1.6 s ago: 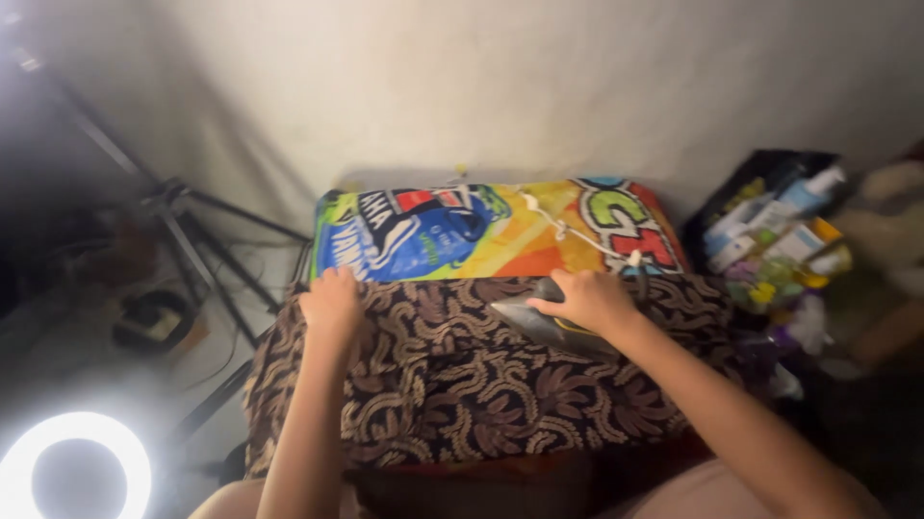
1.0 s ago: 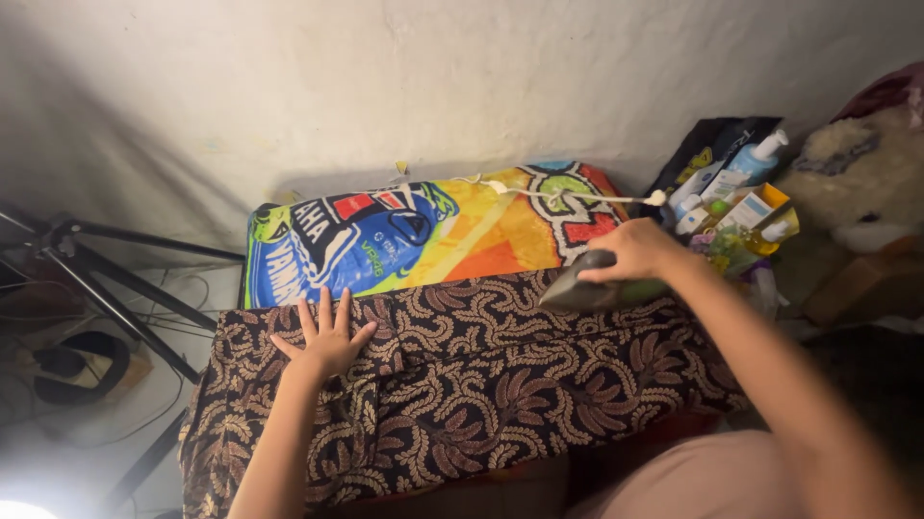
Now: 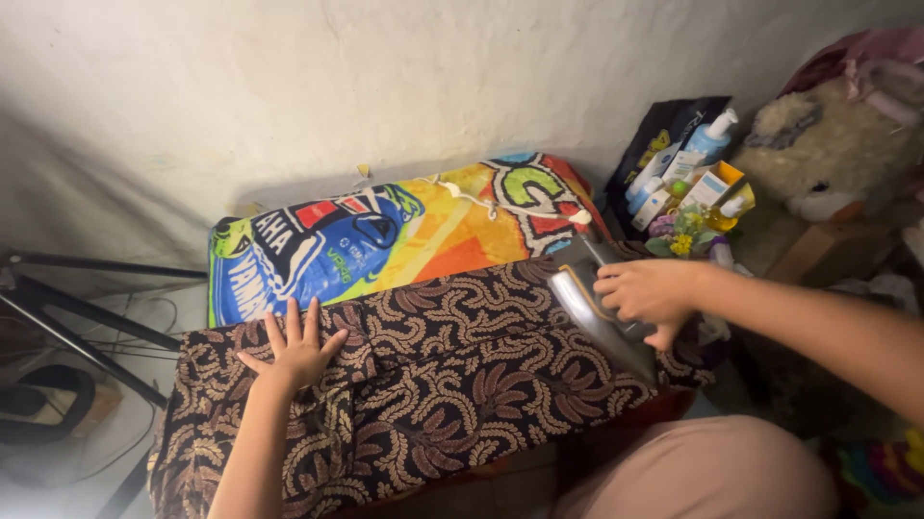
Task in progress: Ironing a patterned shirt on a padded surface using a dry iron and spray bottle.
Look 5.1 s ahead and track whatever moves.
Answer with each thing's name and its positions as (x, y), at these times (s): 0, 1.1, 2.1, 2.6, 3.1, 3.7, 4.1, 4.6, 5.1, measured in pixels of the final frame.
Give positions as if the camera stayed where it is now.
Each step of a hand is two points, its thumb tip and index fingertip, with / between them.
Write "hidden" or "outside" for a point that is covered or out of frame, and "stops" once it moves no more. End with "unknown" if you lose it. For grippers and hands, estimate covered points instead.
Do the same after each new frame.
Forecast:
grey electric iron: (603, 314) (492, 182) stops
brown batik patterned shirt: (426, 382) (426, 382) (419, 366) (381, 401) (324, 411) (290, 413) (268, 426) (318, 411) (272, 416)
left hand: (346, 332)/(314, 299) (343, 335)/(313, 306) (496, 325)/(479, 288) (460, 312)/(477, 281) (314, 379)/(318, 348) (173, 387)/(208, 363) (175, 408)/(161, 374) (202, 407)/(172, 403) (192, 428)/(183, 431)
right hand: (652, 342)/(642, 313) (457, 233)/(478, 200) (608, 280)/(634, 268) (489, 317)/(468, 259) (288, 394)/(269, 340) (217, 434)/(199, 376) (312, 336)/(300, 301) (412, 274)/(422, 271) (363, 341)/(349, 270)

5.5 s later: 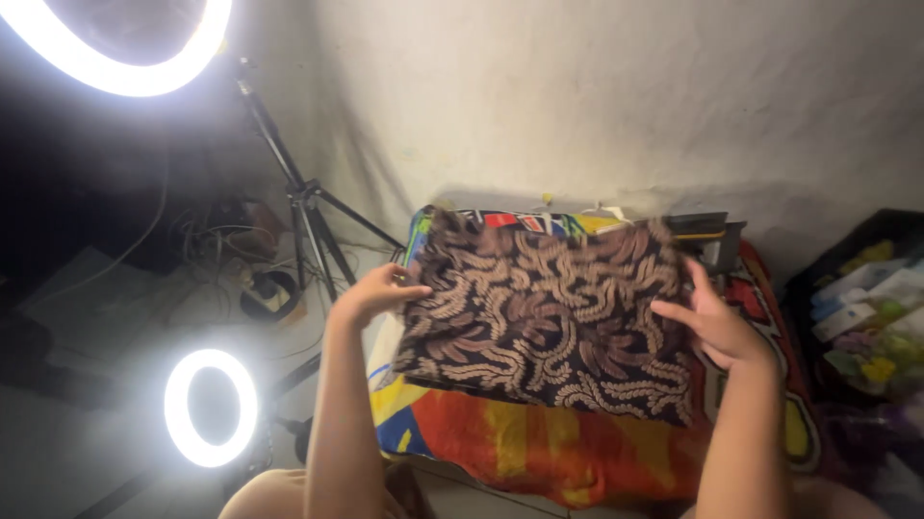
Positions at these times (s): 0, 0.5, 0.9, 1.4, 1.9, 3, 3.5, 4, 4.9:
grey electric iron: (703, 238) (703, 238) (703, 238) (670, 243) (506, 316) (630, 286) (488, 357) (579, 371) (710, 268)
brown batik patterned shirt: (546, 317) (563, 340) (557, 335) (548, 335) stops
left hand: (426, 294)/(410, 280) (507, 327)/(492, 317) (471, 323)/(464, 313) (456, 324)/(455, 320) (429, 302)/(424, 294) (462, 330)/(463, 317) (437, 270)/(448, 271) (502, 300)/(506, 291) (517, 329)/(509, 293)
right hand: (655, 305)/(674, 252) (587, 329)/(595, 298) (648, 283)/(648, 273) (653, 239)/(665, 215) (488, 327)/(507, 298) (601, 278)/(632, 260) (471, 368)/(499, 340) (557, 390)/(583, 360) (678, 246)/(725, 229)

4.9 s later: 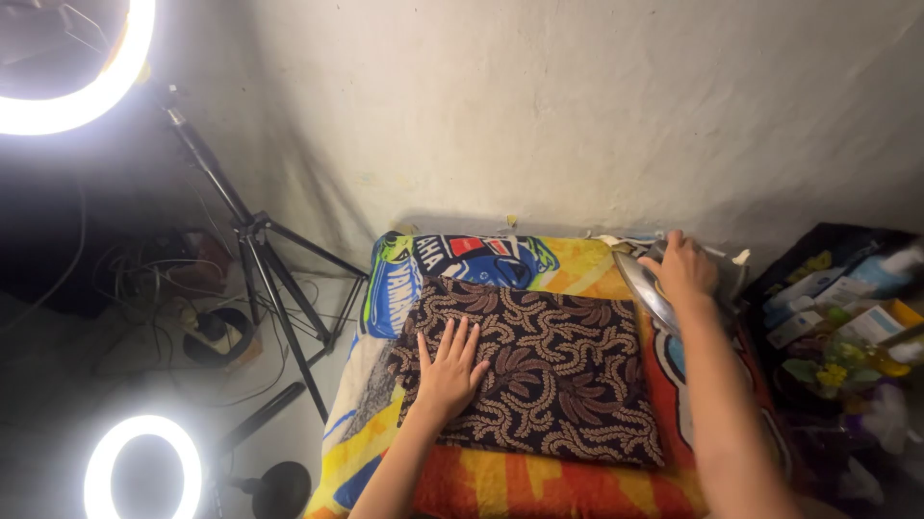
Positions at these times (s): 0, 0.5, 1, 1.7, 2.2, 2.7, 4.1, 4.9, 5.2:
grey electric iron: (671, 285) (691, 298) stops
brown batik patterned shirt: (531, 369) (526, 367) (552, 289) (548, 373) (532, 370) stops
purple spray bottle: (849, 432) (849, 432) (849, 432) (849, 432) (849, 432) (851, 430) (764, 466) (867, 431) (850, 439)
left hand: (486, 361)/(475, 324) (499, 372)/(483, 334) (456, 267)/(493, 266) (474, 331)/(446, 302) (623, 402)/(613, 359) (650, 505)/(663, 454) (386, 318)/(376, 297) (486, 362)/(484, 347) (494, 363)/(492, 354)
right hand: (638, 262)/(680, 243) (609, 346)/(609, 320) (565, 370)/(546, 353) (561, 437)/(552, 387) outside (840, 382)/(862, 367) (702, 424)/(689, 423) (876, 377)/(907, 360) (866, 389)/(907, 368)

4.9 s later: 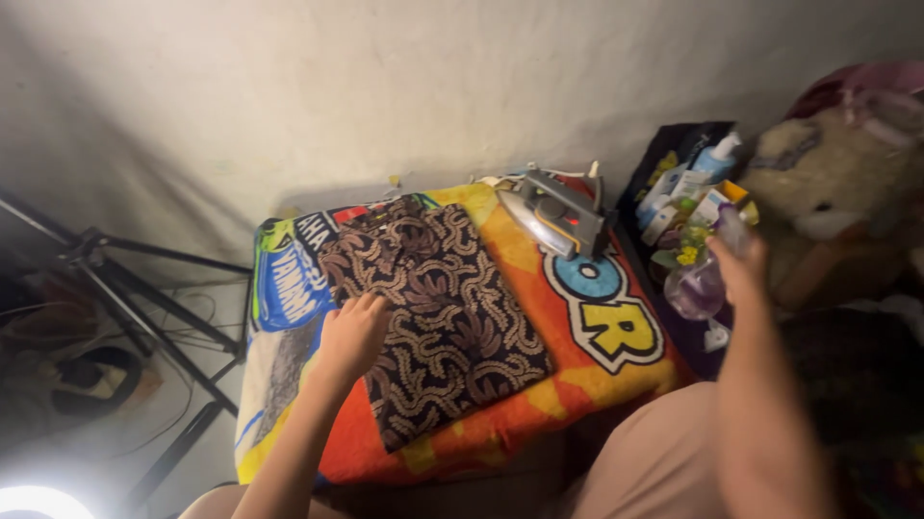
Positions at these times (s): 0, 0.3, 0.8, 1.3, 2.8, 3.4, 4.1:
grey electric iron: (553, 213) (553, 213) (553, 213) (548, 213) (460, 243) (350, 278) (438, 263)
left hand: (388, 318)/(383, 305) (395, 317)/(393, 310) (387, 321)/(380, 305) (370, 325)/(361, 323) (407, 380)/(367, 327) (378, 379)/(363, 350) (331, 340)/(320, 348)
right hand: (706, 237)/(724, 216) (701, 249)/(725, 223) (706, 301)/(706, 270) (544, 208)/(552, 186) (437, 212)/(461, 200) (322, 268)/(347, 243) (430, 261)/(440, 245)

